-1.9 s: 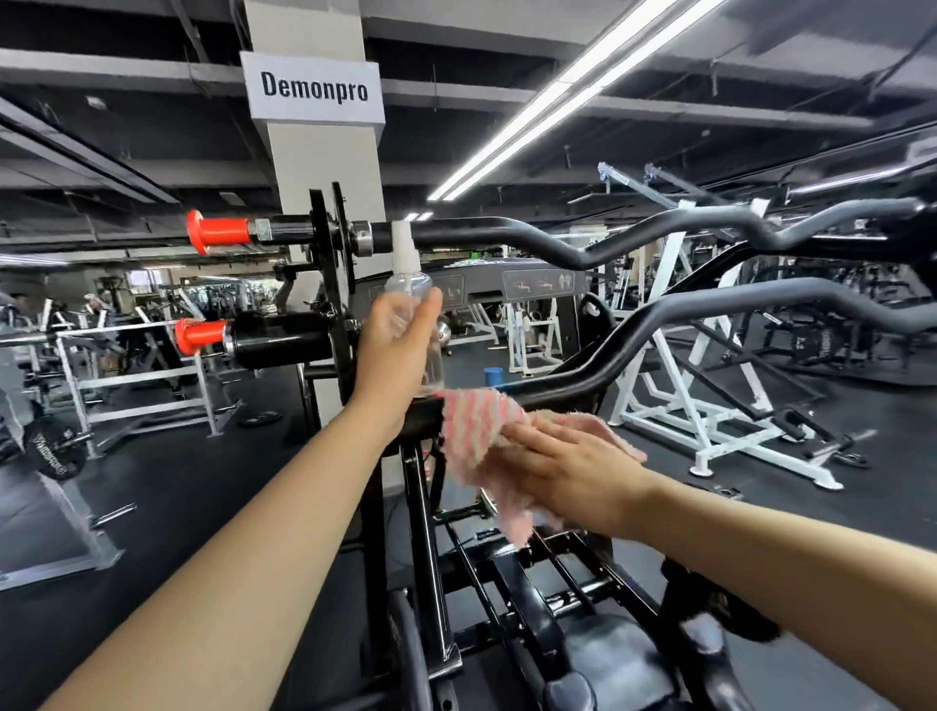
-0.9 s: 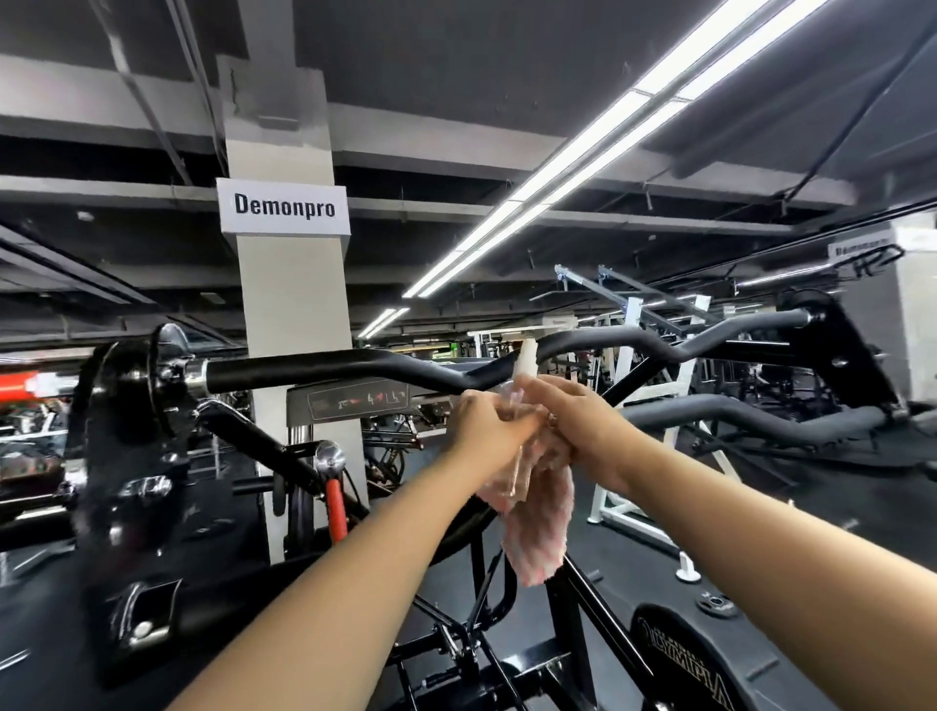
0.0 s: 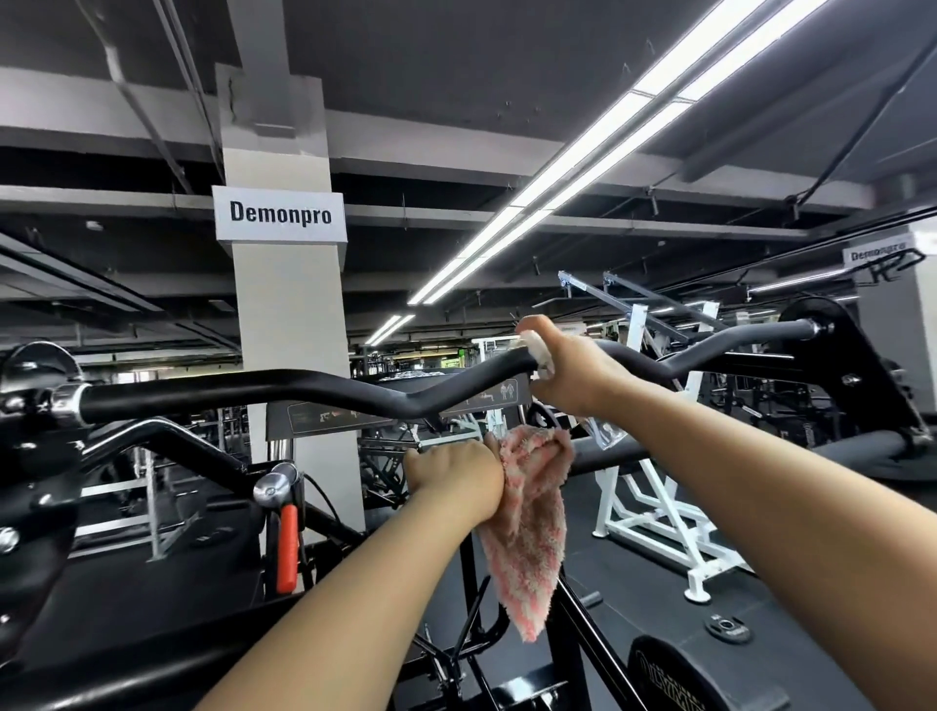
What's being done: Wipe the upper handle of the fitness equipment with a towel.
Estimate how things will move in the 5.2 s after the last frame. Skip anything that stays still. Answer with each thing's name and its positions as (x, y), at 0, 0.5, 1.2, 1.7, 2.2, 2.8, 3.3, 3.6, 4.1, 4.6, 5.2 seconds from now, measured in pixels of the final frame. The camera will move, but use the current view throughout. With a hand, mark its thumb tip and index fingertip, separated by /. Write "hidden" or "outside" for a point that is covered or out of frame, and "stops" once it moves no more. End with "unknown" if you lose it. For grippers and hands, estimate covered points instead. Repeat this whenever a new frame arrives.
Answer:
clear spray bottle: (574, 390) (617, 374) (582, 387) (676, 375) (788, 471) (716, 501) (611, 429) (585, 409) (587, 381) (632, 335) (673, 382)
pink striped towel: (527, 520) (527, 521) (526, 522) (525, 520) (523, 519) (512, 521) (501, 455) (510, 443) (494, 412) (507, 408) (524, 397)
left hand: (476, 442)/(464, 461) (484, 432)/(468, 466) (488, 432)/(470, 470) (487, 430)/(469, 466) (487, 428)/(467, 457) (456, 446)/(457, 467) (468, 380)/(496, 380) (475, 353)/(498, 371) (473, 310)/(479, 318) (523, 390)/(502, 342) (544, 372)/(522, 345)
right hand: (541, 380)/(523, 327) (580, 365)/(579, 292) (564, 365)/(546, 325) (645, 355)/(643, 310) (734, 448)/(724, 394) (681, 476)/(660, 424) (543, 397)/(561, 380) (528, 377)/(546, 360) (542, 350)/(562, 332) (604, 311)/(614, 303) (657, 378)/(671, 364)

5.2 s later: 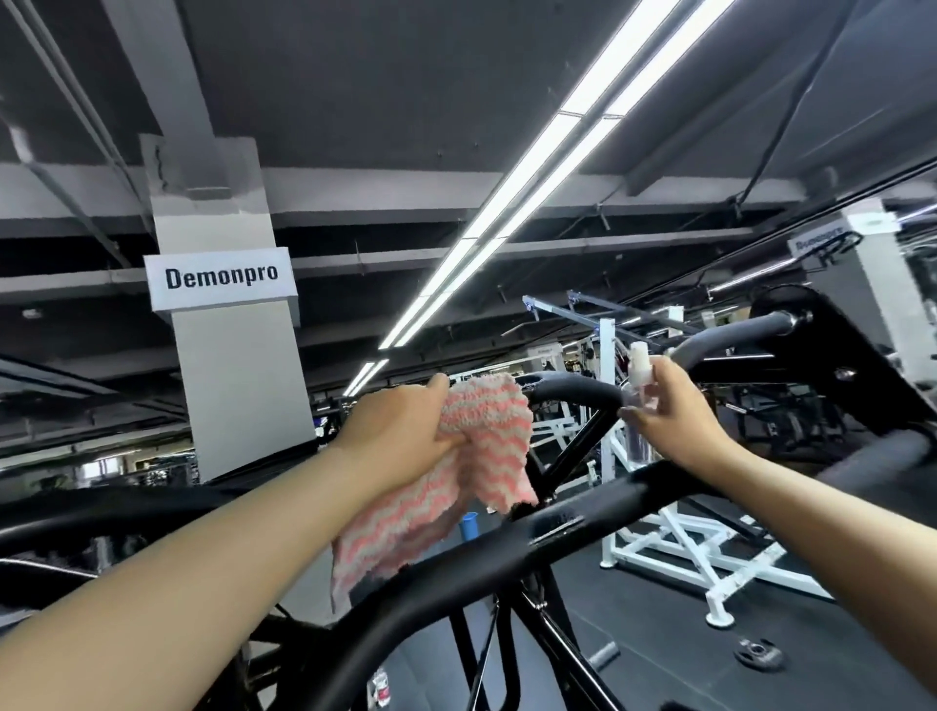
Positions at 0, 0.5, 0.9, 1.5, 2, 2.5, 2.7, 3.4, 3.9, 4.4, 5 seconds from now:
clear spray bottle: (643, 410) (664, 420) (675, 421) (680, 421) (679, 425) (684, 426) (684, 426) (641, 420) (607, 397) (414, 340) (278, 380)
pink striped towel: (454, 462) (545, 423) (591, 404) (578, 390) (575, 431) (527, 420) (488, 430) (422, 450) (454, 414) (481, 460) (463, 463)
left hand: (475, 424)/(443, 392) (587, 371)/(533, 355) (599, 342)/(579, 341) (588, 381)/(606, 364) (634, 411)/(586, 391) (541, 390)/(546, 373) (503, 407)/(501, 376) (474, 421)/(426, 409) (577, 400)/(552, 354) (429, 354)/(437, 352) (309, 375)/(302, 387)
right hand: (622, 408)/(636, 388) (639, 426)/(655, 401) (660, 417)/(671, 404) (665, 419)/(677, 407) (667, 420)/(676, 408) (674, 423)/(681, 407) (674, 424)/(682, 407) (615, 425)/(634, 402) (572, 393)/(591, 363) (408, 315)/(433, 277) (398, 425)/(430, 393)

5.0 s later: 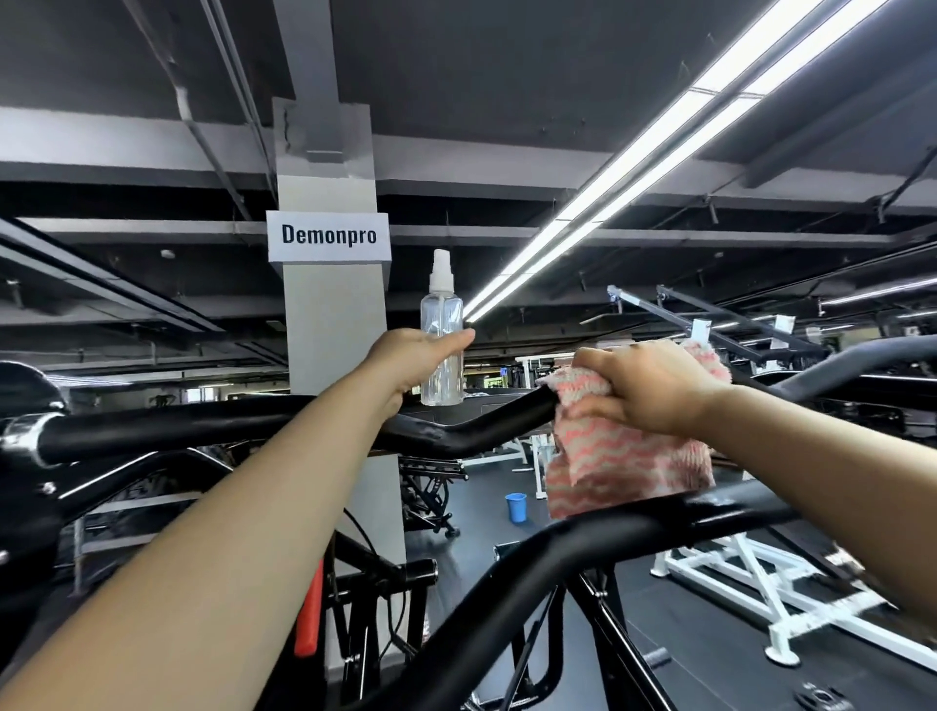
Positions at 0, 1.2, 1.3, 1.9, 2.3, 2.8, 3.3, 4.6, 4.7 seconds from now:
clear spray bottle: (442, 331) (438, 323) (405, 325) (375, 342) (368, 333) (371, 326) (379, 328) (379, 325) (389, 310)
pink striped towel: (630, 432) (675, 422) (684, 420) (748, 401) (607, 407) (388, 465) (402, 501) (670, 362) (722, 392)
left hand: (475, 330)/(457, 342) (462, 347)/(438, 337) (427, 353)/(398, 333) (413, 378)/(363, 368) (395, 357)/(354, 354) (384, 349)/(345, 348) (389, 349)/(349, 343) (392, 343)/(343, 331) (400, 330)/(351, 311)
right hand: (559, 388)/(575, 364) (681, 380)/(662, 335) (695, 376)/(669, 337) (706, 376)/(729, 391) (545, 323)/(568, 368) (412, 362)/(399, 385) (353, 444)/(394, 410) (702, 401)/(705, 387) (709, 389)/(701, 409)

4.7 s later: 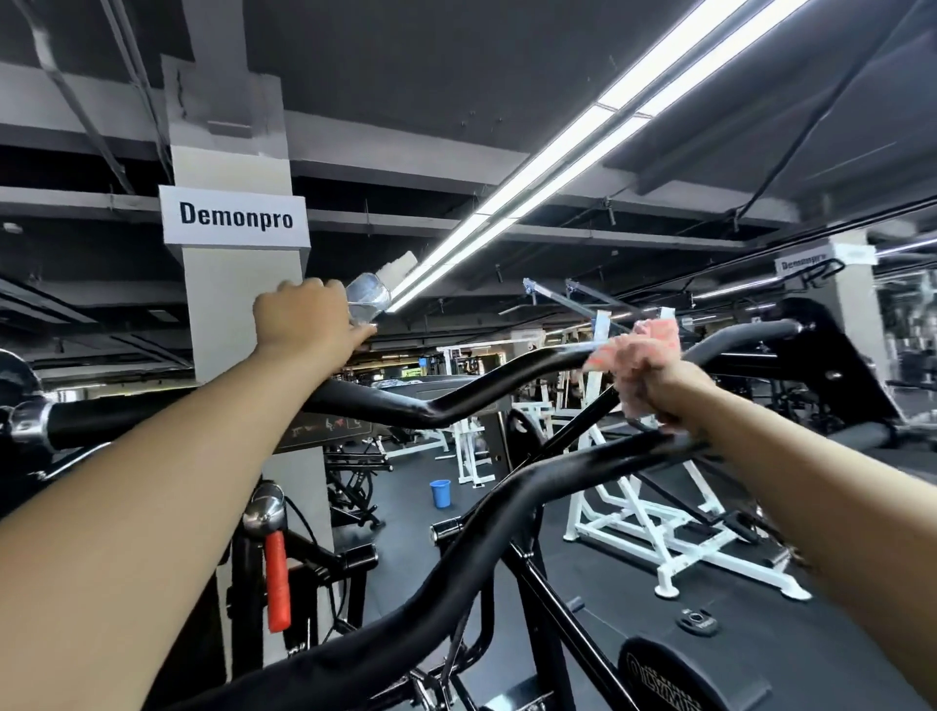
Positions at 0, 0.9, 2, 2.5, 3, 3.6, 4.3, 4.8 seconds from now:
clear spray bottle: (366, 299) (401, 327) (406, 319) (362, 298) (382, 296) (477, 394) (517, 405) (527, 412)
pink striped towel: (638, 364) (641, 386) (605, 362) (520, 396) (391, 449) (644, 368) (656, 456) (689, 400)
left hand: (378, 317)/(329, 299) (425, 345)/(384, 356) (428, 333)/(393, 338) (387, 309)/(349, 306) (412, 310)/(375, 309) (507, 413)/(474, 406) (540, 427)/(498, 416) (547, 431)/(503, 410)
right hand: (628, 362)/(622, 377) (694, 307)/(670, 320) (583, 327)/(588, 338) unknown

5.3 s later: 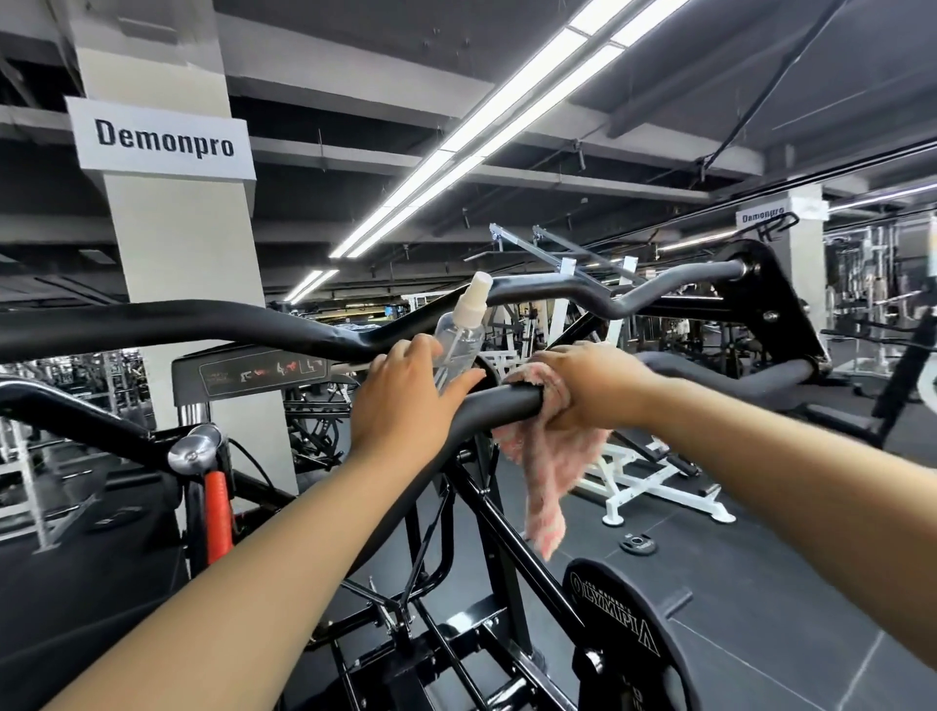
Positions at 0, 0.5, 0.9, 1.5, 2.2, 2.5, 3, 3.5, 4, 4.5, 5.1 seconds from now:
pink striped towel: (553, 437) (563, 401) (629, 367) (656, 424) (663, 434) (604, 407) (622, 390) (655, 409) (657, 406) (625, 401) (627, 420)
right hand: (537, 422)/(517, 372) (581, 394)/(578, 376) (662, 386)/(663, 362) (629, 397)/(637, 315) (611, 357)/(608, 354) (544, 363)/(545, 381) (644, 404)/(635, 364) (623, 392)/(627, 364) (596, 412)/(580, 357) (595, 383)/(594, 366) (583, 397)/(559, 368)

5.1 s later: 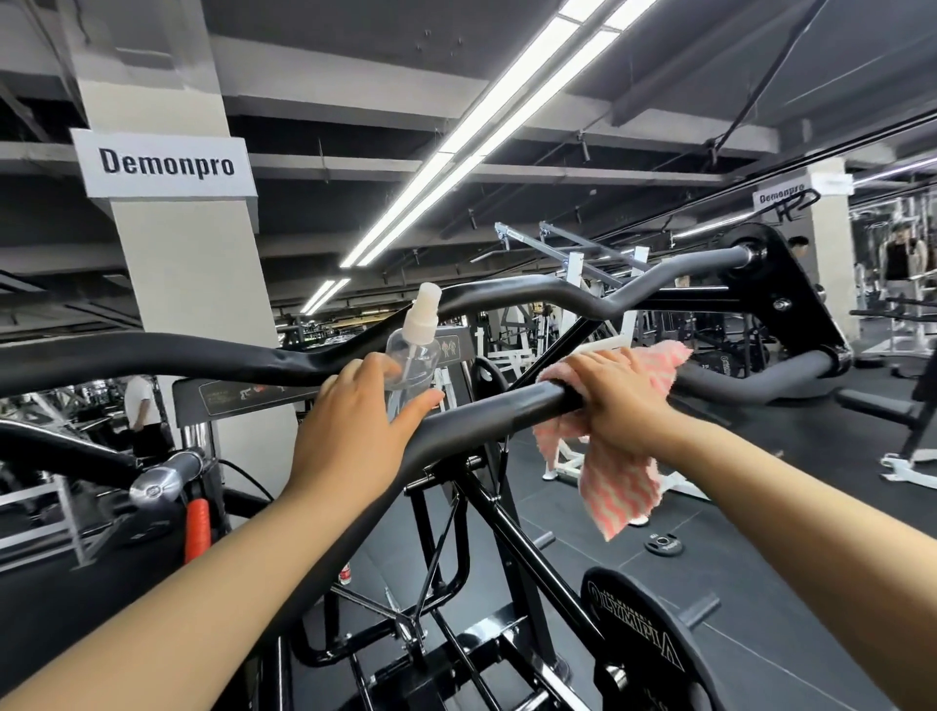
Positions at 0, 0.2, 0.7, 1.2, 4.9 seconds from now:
clear spray bottle: (413, 353) (405, 352) (319, 392) (288, 386) (352, 364)
pink striped towel: (615, 432) (539, 457) (542, 476) (437, 513) (564, 440)
left hand: (436, 382)/(399, 363) (434, 380)/(395, 361) (353, 416)/(311, 398) (319, 403)/(277, 391) (370, 394)/(337, 369)
right hand: (566, 410)/(540, 378) (501, 420)/(462, 382) (467, 430)/(477, 397) (329, 456)/(364, 478) (554, 361)/(600, 359)

